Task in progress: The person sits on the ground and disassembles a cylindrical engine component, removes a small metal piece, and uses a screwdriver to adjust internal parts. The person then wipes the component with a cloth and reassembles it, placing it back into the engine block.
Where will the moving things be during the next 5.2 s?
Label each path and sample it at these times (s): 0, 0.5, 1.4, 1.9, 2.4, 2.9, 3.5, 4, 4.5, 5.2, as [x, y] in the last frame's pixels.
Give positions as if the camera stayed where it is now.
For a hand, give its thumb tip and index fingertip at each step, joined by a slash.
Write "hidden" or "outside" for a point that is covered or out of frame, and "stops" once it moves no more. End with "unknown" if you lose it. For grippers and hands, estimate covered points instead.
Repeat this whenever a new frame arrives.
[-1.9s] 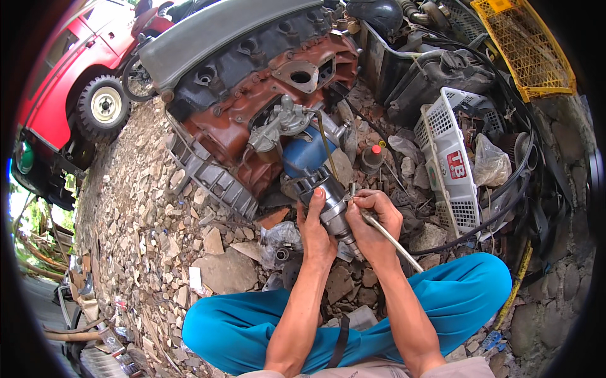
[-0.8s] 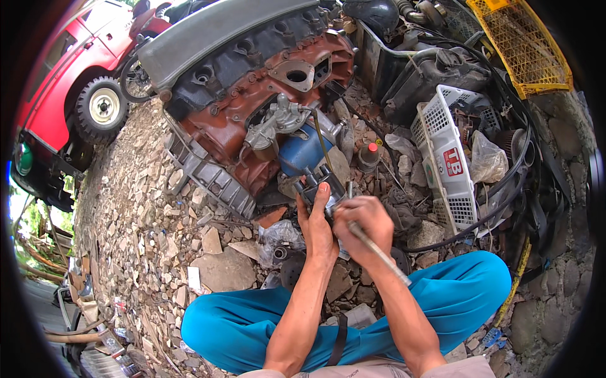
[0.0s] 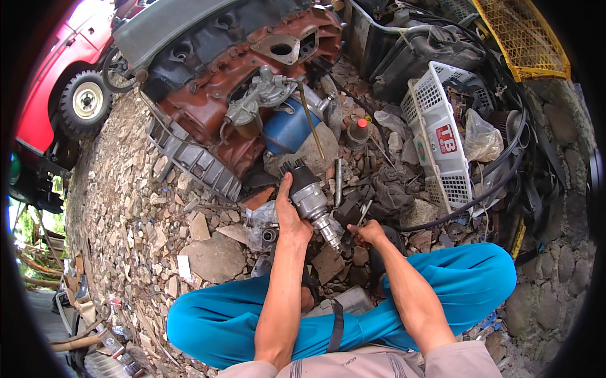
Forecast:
ignition distributor with black cap: [311, 200] [314, 193] [347, 147] [370, 147] [389, 153] [375, 170] [378, 166] [394, 165] [387, 165] [360, 171]
grey-brown cloth rag: [390, 192] [390, 192] [393, 139] [403, 138] [351, 182] [326, 198] [327, 177] [336, 181] [329, 185] [324, 140]
left hand: [287, 172]/[304, 175] [289, 168]/[307, 166] [364, 136]/[336, 116] [374, 136]/[328, 115] [336, 143]/[344, 148] [284, 146]/[328, 158] [299, 152]/[304, 152] [294, 163]/[293, 163] [285, 160]/[296, 180] [379, 193]/[347, 137]
right hand: [351, 221]/[360, 229] [387, 204]/[393, 191] [374, 162]/[383, 139] [389, 157]/[384, 126] [429, 129]/[394, 121] [399, 145]/[370, 133] [398, 136]/[378, 136] [423, 138]/[400, 131] [415, 136]/[392, 132] [364, 149]/[358, 138]

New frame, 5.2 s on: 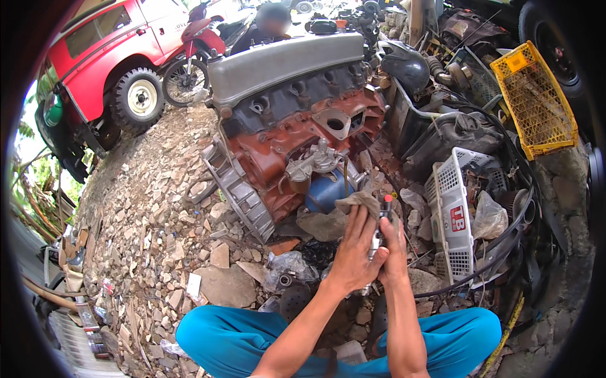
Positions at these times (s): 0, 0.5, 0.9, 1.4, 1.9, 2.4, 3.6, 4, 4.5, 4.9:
ignition distributor with black cap: [381, 236] [386, 226] [386, 219] [382, 220] [379, 221] [375, 227] [371, 234] [371, 235] [365, 245] [369, 249]
grey-brown cloth rag: [358, 206] [369, 202] [359, 212] [361, 214] [361, 215] [348, 217] [343, 222] [345, 222] [342, 216] [337, 215]
left hand: [392, 252]/[375, 207] [400, 254]/[373, 212] [398, 255]/[368, 219] [398, 264]/[373, 229] [402, 262]/[366, 222] [336, 237]/[345, 230] [355, 234]/[350, 219] [351, 228]/[349, 225] [347, 226]/[357, 210] [348, 221]/[347, 208]
right hand: [387, 219]/[384, 209] [400, 208]/[396, 207] [411, 200]/[393, 197] [401, 203]/[394, 202] [401, 208]/[400, 204] [402, 213]/[398, 198] [370, 267]/[395, 211] [384, 249]/[386, 213] [388, 247]/[379, 215] [397, 237]/[377, 215]

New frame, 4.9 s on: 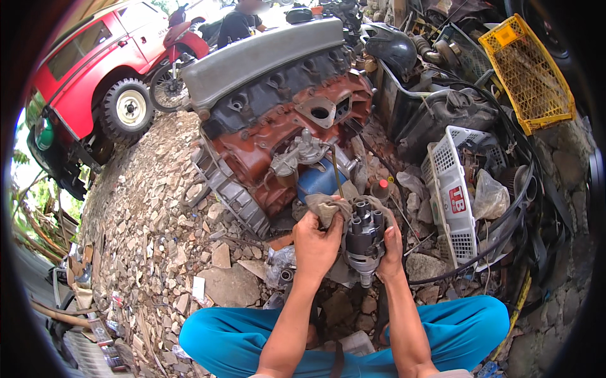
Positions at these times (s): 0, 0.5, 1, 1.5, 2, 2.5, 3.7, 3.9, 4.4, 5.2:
ignition distributor with black cap: [365, 240] [358, 243] [357, 242] [349, 244] [362, 233] [357, 233] [323, 224] [331, 213] [330, 210] [352, 217]
grey-brown cloth rag: [329, 208] [341, 208] [348, 209] [326, 205] [318, 234] [336, 231] [340, 207] [322, 222] [326, 219] [331, 210]
left hand: [340, 213]/[338, 200] [345, 217]/[331, 206] [348, 221]/[338, 203] [316, 210]/[315, 206] [293, 209]/[306, 200] [330, 218]/[334, 210] [303, 218]/[331, 207] [334, 223]/[315, 215] [334, 217]/[319, 209] [337, 208]/[331, 200]
right hand: [391, 226]/[371, 204] [370, 216]/[362, 205] [368, 221]/[368, 206] [367, 219]/[357, 211] [395, 202]/[364, 202] [396, 204]/[375, 204] [335, 231]/[345, 201] [351, 216]/[356, 191] [349, 226]/[353, 205] [338, 238]/[369, 194]

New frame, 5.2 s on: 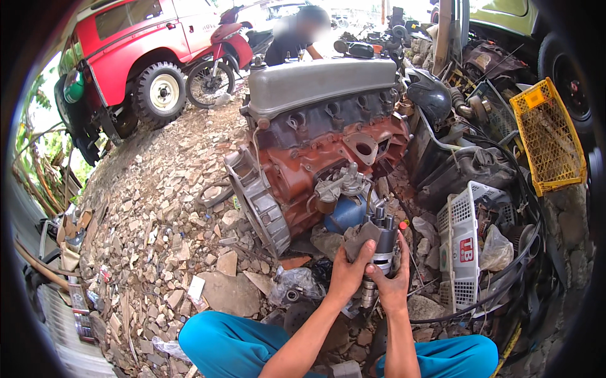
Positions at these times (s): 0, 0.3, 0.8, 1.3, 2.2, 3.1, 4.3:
ignition distributor with black cap: [379, 250] [369, 256] [377, 262] [385, 257] [383, 260] [347, 289] [242, 284]
grey-brown cloth rag: [360, 241] [347, 256] [353, 239] [353, 253] [363, 262] [375, 292] [412, 286]
left hand: [369, 240]/[360, 232] [342, 227]/[355, 238] [364, 232]/[371, 238] [338, 234]/[359, 211] [353, 244]/[350, 230] [342, 270]/[349, 279] [217, 278]/[246, 270]
right hand: [365, 267]/[396, 232] [358, 271]/[393, 233] [386, 264]/[387, 239] [396, 254]/[402, 235] [392, 251]/[401, 240] [387, 274]/[388, 268] [292, 303]/[296, 287]

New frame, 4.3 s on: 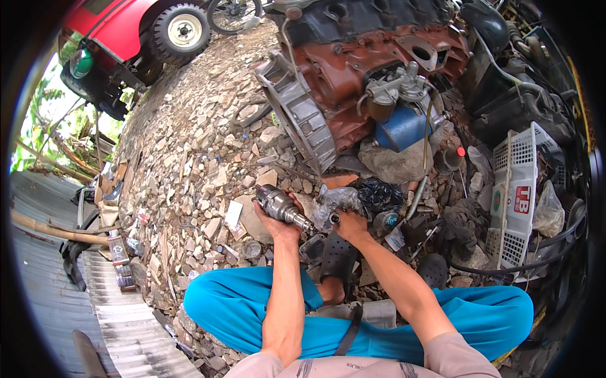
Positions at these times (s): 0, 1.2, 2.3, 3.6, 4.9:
ignition distributor with black cap: [280, 207] [352, 158] [407, 170] [393, 168] [392, 176]
flanged metal mounting sleeve: [334, 219] [460, 193] [456, 208] [440, 202] [433, 205]
left hand: [252, 201]/[285, 190] [296, 161]/[338, 127] [372, 168]/[392, 140] [355, 153]/[396, 151] [357, 156]/[398, 159]
right hand: [334, 228]/[339, 210] [462, 211]/[466, 176] [466, 214]/[444, 210] [433, 221]/[447, 195] [436, 215]/[445, 209]

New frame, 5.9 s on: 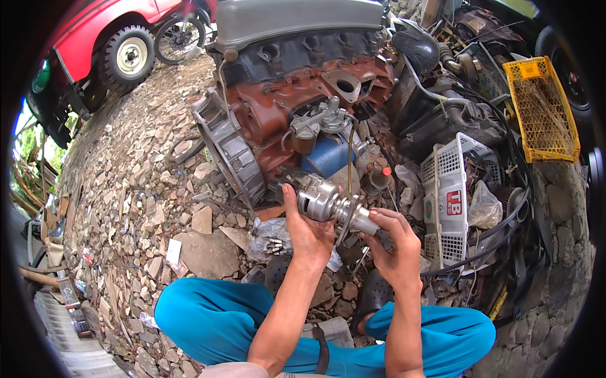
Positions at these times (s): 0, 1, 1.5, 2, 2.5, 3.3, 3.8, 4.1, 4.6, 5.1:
ignition distributor with black cap: [317, 198] [317, 200] [308, 198] [306, 202] [300, 212] [310, 230] [344, 252] [377, 246] [385, 249] [323, 250]
flanged metal mounting sleeve: [358, 219] [363, 226] [351, 214] [349, 214] [334, 221] [330, 255] [341, 279] [364, 266] [370, 268] [331, 275]
left hand: [280, 187]/[319, 183] [281, 190]/[319, 183] [274, 189]/[310, 184] [275, 190]/[305, 184] [271, 199]/[303, 194] [292, 218]/[305, 226] [312, 233]/[319, 241] [294, 234]/[285, 233] [298, 218]/[325, 219] [325, 243]/[329, 253]
right hand: [363, 233]/[374, 215] [369, 220]/[365, 230] [366, 226]/[369, 210] [353, 233]/[364, 213] [369, 208]/[356, 230] [321, 244]/[334, 222] [345, 242]/[350, 244] [389, 233]/[377, 237] [396, 238]/[386, 240] [334, 236]/[334, 240]

